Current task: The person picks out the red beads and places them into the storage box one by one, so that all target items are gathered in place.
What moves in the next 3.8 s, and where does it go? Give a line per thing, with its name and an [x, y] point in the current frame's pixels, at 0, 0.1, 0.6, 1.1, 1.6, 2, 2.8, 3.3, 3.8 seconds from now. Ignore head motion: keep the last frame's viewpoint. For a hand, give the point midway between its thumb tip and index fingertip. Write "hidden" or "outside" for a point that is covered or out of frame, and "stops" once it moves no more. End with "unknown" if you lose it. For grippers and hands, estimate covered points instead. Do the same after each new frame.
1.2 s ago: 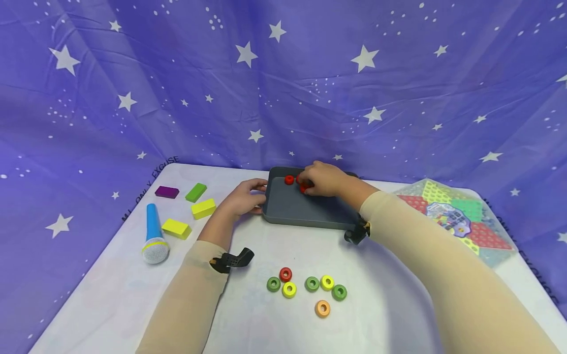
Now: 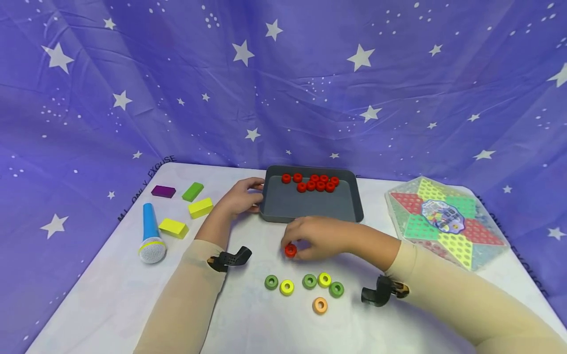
red bead: [291, 251] [294, 240] [300, 192] [292, 182] [291, 188] stops
left hand: [265, 190] [265, 190] [265, 190] [264, 190] [265, 190] [264, 189] [301, 249] [301, 255] unknown
right hand: [291, 256] [295, 246] [300, 195] [294, 186] [293, 190] [301, 195] [331, 254] [335, 267] unknown

